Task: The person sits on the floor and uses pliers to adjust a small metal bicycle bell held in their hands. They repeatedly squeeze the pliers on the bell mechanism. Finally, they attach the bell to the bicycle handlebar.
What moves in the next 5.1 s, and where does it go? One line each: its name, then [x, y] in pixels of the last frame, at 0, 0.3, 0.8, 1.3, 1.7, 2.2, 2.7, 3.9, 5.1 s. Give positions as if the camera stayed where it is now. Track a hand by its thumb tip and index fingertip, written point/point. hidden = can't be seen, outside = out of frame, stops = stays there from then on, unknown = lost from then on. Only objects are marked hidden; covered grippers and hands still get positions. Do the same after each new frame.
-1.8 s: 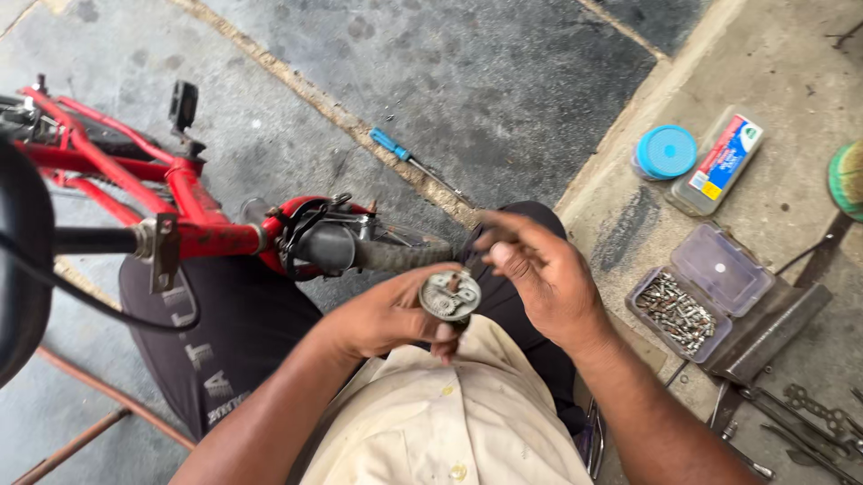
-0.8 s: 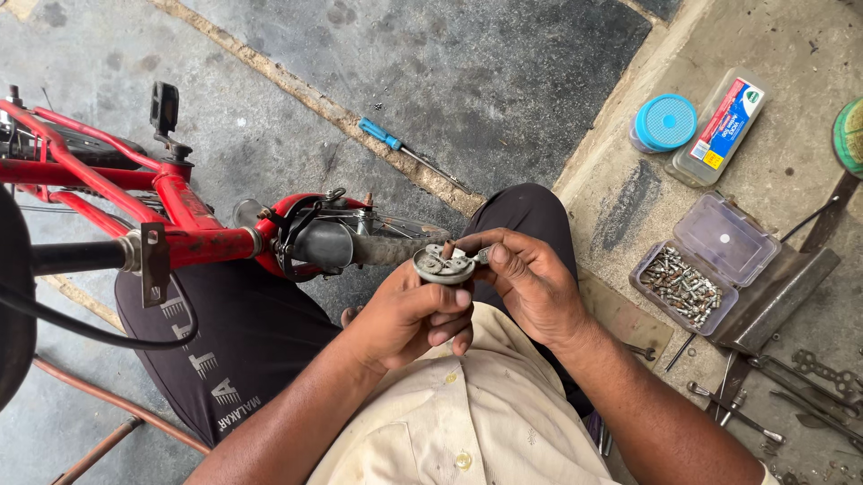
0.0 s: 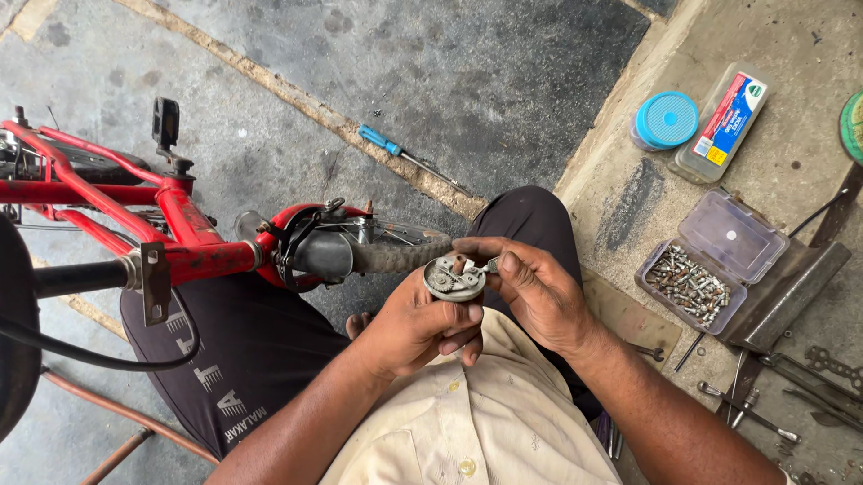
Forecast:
small metal bicycle bell mechanism: [454, 278] [454, 277] [447, 263] [453, 270] [457, 282] [471, 278] [472, 274] [474, 296] [487, 289]
left hand: [472, 310]/[483, 295] [474, 309]/[479, 298] [485, 285]/[485, 284] [478, 303]/[489, 303] [480, 306]/[487, 273] [486, 298]/[491, 268] [478, 288]/[484, 260] [495, 326]/[495, 290] [495, 310]/[503, 268]
right hand: [512, 257]/[466, 255] [510, 253]/[465, 253] [488, 269]/[492, 275] [502, 295]/[478, 246] [487, 327]/[474, 244] [508, 319]/[480, 233] [510, 279]/[483, 263] [498, 287]/[494, 272] [590, 300]/[597, 286]

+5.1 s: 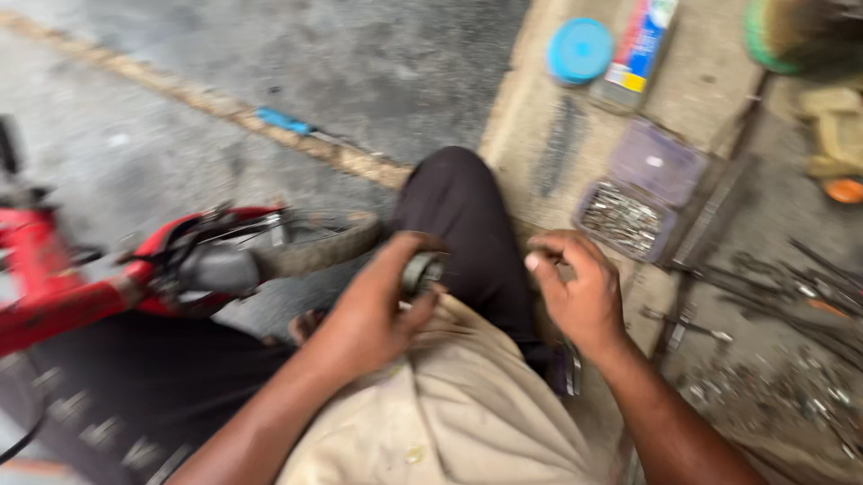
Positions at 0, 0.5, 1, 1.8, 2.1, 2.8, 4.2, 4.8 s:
small metal bicycle bell mechanism: [422, 273] [423, 257] [446, 278] [434, 269] [437, 272] [437, 283] [453, 300] [445, 288]
silver slip-joint pliers: [570, 369] [570, 369] [579, 312] [486, 287] [471, 301] [458, 308] [422, 318] [523, 246]
left hand: [434, 294]/[435, 248] [429, 276]/[435, 243] [452, 297]/[463, 262] [443, 287]/[456, 252] [446, 295]/[461, 258] [434, 307]/[469, 263] [454, 323]/[458, 291] [458, 323]/[466, 269]
right hand: [532, 260]/[537, 244] [571, 358]/[596, 349] [571, 324]/[584, 317] [542, 309]/[504, 254] [525, 327]/[491, 262] [508, 322]/[496, 268] [535, 327]/[486, 278] [577, 259]/[568, 214]

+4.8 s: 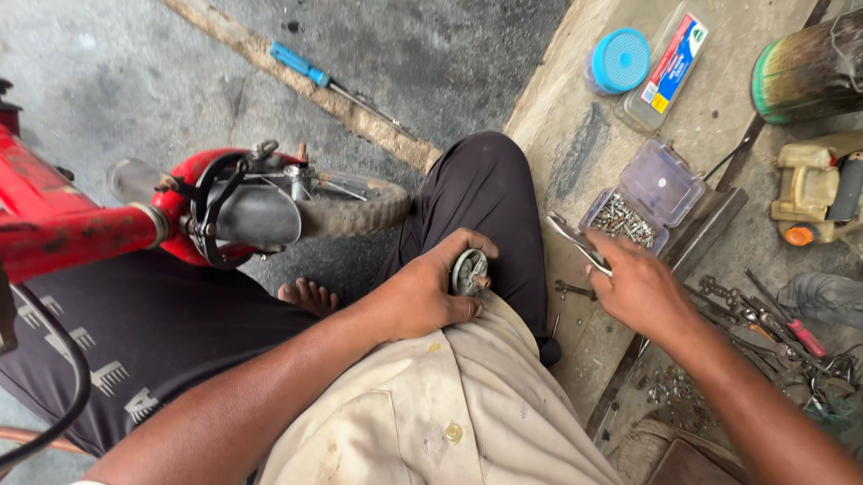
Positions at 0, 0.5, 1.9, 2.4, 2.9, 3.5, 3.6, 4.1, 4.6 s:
small metal bicycle bell mechanism: [469, 273] [460, 244] [468, 236] [487, 250] [485, 253] [483, 258] [483, 260] [490, 261] [471, 228]
silver slip-joint pliers: [580, 242] [541, 269] [548, 233] [556, 253] [548, 251] [549, 260] [550, 262] [555, 271] [576, 282]
left hand: [477, 309]/[494, 257] [452, 224]/[473, 220] [471, 249]/[493, 216] [479, 274]/[514, 210] [484, 276]/[518, 210] [488, 283]/[519, 221] [490, 284]/[519, 224] [487, 285]/[518, 232] [484, 269]/[494, 202]
right hand: [586, 264]/[586, 220] [541, 298]/[534, 279] [549, 255]/[549, 221] [599, 258]/[561, 213] [603, 246]/[556, 212] [585, 253]/[600, 227] [579, 250]/[598, 227] [582, 268]/[595, 256] [575, 299]/[586, 294]

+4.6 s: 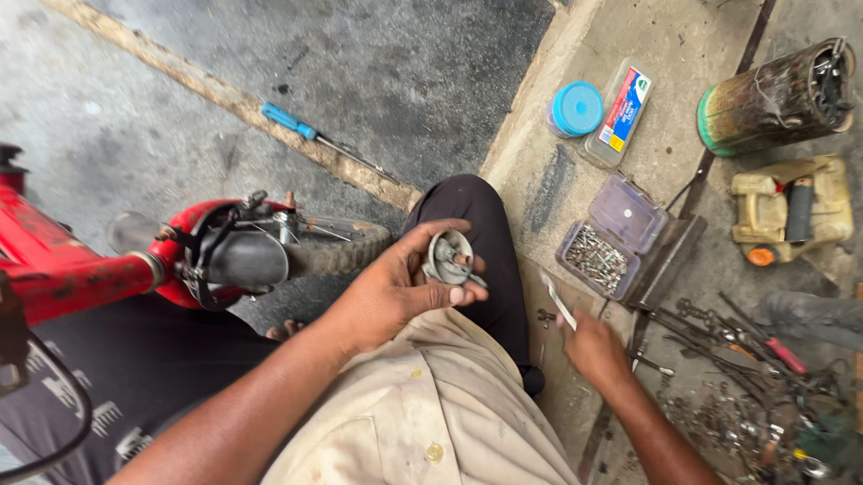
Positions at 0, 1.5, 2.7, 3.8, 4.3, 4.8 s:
small metal bicycle bell mechanism: [449, 256] [427, 247] [429, 254] [413, 250] [420, 248] [420, 252]
left hand: [462, 294]/[469, 231] [443, 270]/[455, 267] [445, 278]/[453, 276] [431, 270]/[424, 252] [439, 263]/[445, 271] [439, 269]/[444, 274]
right hand: [560, 319]/[571, 315] [476, 246]/[431, 239] [471, 260]/[431, 242] [449, 257]/[434, 238] [466, 246]/[420, 240] [458, 251]/[418, 246]

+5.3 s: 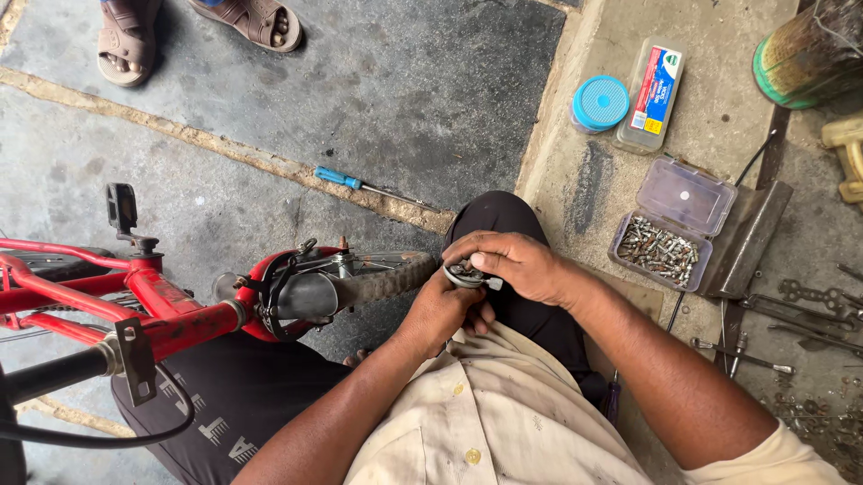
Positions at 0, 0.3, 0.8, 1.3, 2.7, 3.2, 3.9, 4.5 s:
small metal bicycle bell mechanism: [467, 273] [471, 272] [457, 263] [460, 269] [484, 303] [479, 295] [461, 263] [472, 270]
left hand: [479, 288]/[485, 289] [485, 292]/[492, 298] [470, 274]/[465, 258] [467, 277]/[454, 253] [475, 302]/[482, 282] [474, 299]/[471, 269] [469, 286]/[450, 249] [486, 288]/[470, 259]
right hand: [472, 262]/[451, 263] [482, 250]/[458, 241] [472, 272]/[473, 250] [476, 278]/[474, 251] [501, 299]/[487, 264] [489, 284]/[478, 256] [476, 281]/[470, 240] [480, 257]/[491, 256]

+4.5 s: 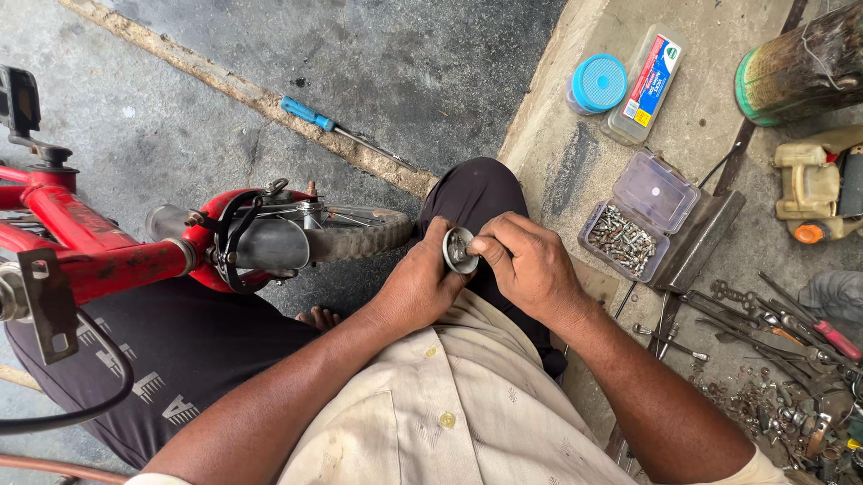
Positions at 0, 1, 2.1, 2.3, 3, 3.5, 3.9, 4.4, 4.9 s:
small metal bicycle bell mechanism: [460, 251] [458, 252] [461, 248] [479, 240] [473, 222] [472, 227] [468, 242] [463, 263] [439, 248]
left hand: [471, 271]/[457, 239] [454, 276]/[443, 246] [467, 256]/[461, 213] [491, 262]/[473, 218] [504, 245]/[468, 224] [489, 251]/[470, 220] [495, 277]/[484, 227] [471, 293]/[476, 250] [467, 274]/[450, 242]
right hand: [473, 239]/[482, 239] [476, 270]/[467, 231] [493, 245]/[477, 220] [488, 223]/[472, 213] [480, 198]/[468, 180] [491, 220]/[477, 201] [476, 268]/[485, 215] [468, 279]/[483, 231] [620, 292]/[629, 295]

